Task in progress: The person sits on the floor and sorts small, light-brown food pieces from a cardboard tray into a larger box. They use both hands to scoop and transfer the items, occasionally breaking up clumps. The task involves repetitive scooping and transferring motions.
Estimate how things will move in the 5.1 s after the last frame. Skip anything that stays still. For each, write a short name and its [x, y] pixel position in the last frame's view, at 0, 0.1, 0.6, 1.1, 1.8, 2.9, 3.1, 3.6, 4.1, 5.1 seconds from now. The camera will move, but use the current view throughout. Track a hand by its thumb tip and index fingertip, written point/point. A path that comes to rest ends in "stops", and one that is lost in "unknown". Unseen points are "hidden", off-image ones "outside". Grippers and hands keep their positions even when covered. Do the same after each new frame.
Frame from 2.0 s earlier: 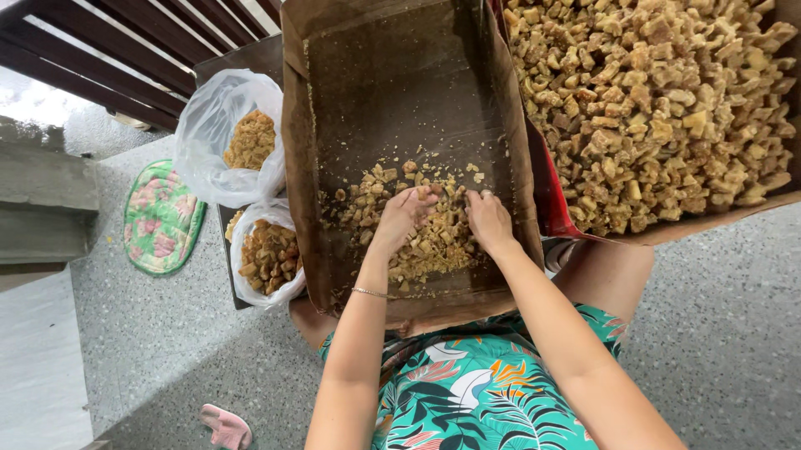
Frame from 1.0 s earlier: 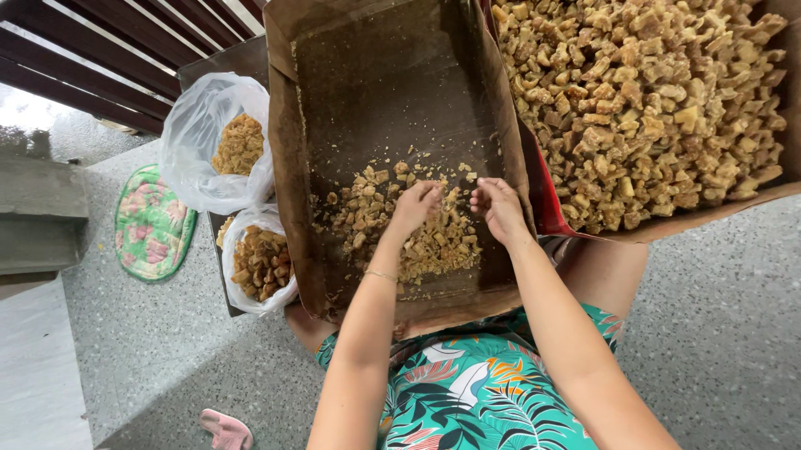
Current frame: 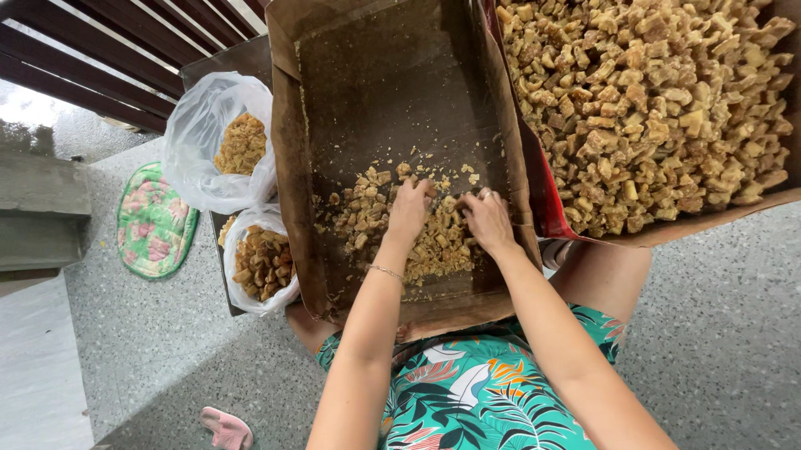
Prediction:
handful of light-brown food pieces: [466, 204] [467, 203] [461, 215] [476, 210] [483, 204] [481, 219] [468, 223] [512, 166] [504, 183] [493, 201]
left hand: [428, 196]/[429, 188] [426, 198]/[428, 189] [456, 220]/[456, 203] [413, 198]/[408, 178] [446, 199]/[448, 184] [442, 217]/[441, 202] [453, 230]/[461, 202] [476, 180]/[486, 169] [467, 208]/[472, 202] [462, 227]/[461, 221]
right hand: [464, 210]/[463, 200] [464, 206]/[466, 201] [464, 191]/[451, 192] [477, 189]/[471, 191] [495, 172]/[478, 177] [494, 193]/[484, 195] [475, 192]/[458, 200] [525, 127]/[508, 135] [521, 147]/[504, 152] [505, 173]/[496, 177]

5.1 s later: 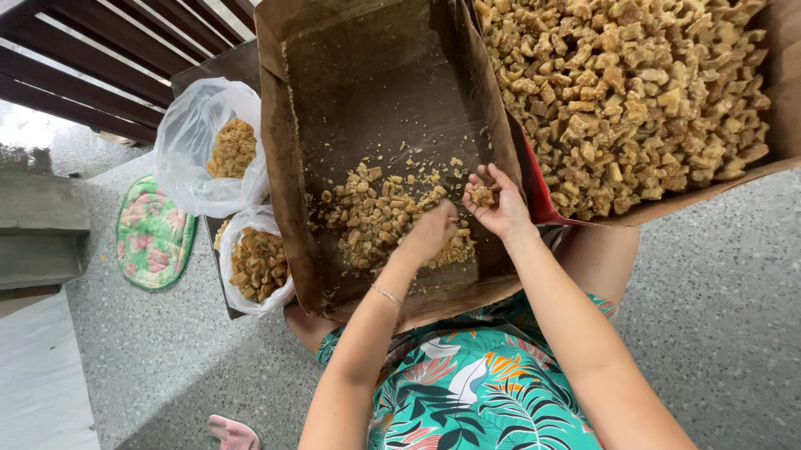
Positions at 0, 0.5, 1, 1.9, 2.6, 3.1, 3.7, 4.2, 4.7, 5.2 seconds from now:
handful of light-brown food pieces: [482, 195] [480, 195] [461, 202] [525, 157] hidden hidden hidden hidden hidden hidden
left hand: [452, 223]/[451, 217] [463, 241]/[464, 236] [417, 207]/[421, 203] [392, 229]/[408, 212] [429, 228]/[426, 221] [388, 219]/[391, 212] [434, 250]/[433, 248] [392, 236]/[387, 224] [416, 211]/[412, 210] [378, 206]/[387, 215]
right hand: [492, 167]/[483, 171] [489, 168]/[482, 172] [477, 171]/[458, 177] [545, 125]/[539, 142] [456, 220]/[452, 207] [463, 247]/[453, 235] [471, 233]/[462, 228] [454, 219]/[459, 210] [462, 204]/[459, 200] [451, 217]/[444, 222]

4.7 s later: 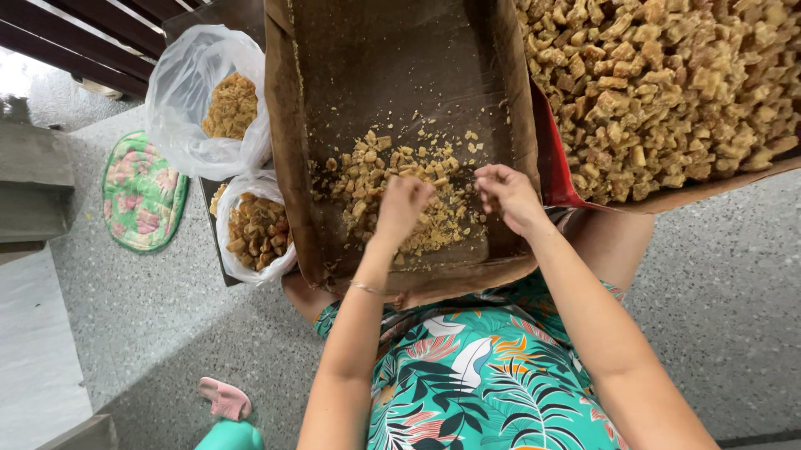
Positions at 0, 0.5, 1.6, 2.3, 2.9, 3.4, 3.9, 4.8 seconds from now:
handful of light-brown food pieces: [486, 193] [477, 202] [473, 192] [466, 168] [483, 168] [458, 163] [430, 179] [441, 161]
left hand: [430, 184]/[426, 183] [392, 176]/[401, 186] [405, 186]/[402, 187] [418, 181]/[416, 172] [433, 182]/[437, 173] [401, 162]/[405, 167] [408, 184]/[401, 175] [425, 183]/[416, 182]
right hand: [478, 180]/[476, 176] [466, 193]/[458, 198] [461, 181]/[463, 184] [457, 169]/[457, 160] [488, 155]/[481, 153] [450, 166]/[448, 159] [434, 189]/[437, 174] [437, 167]/[440, 154]

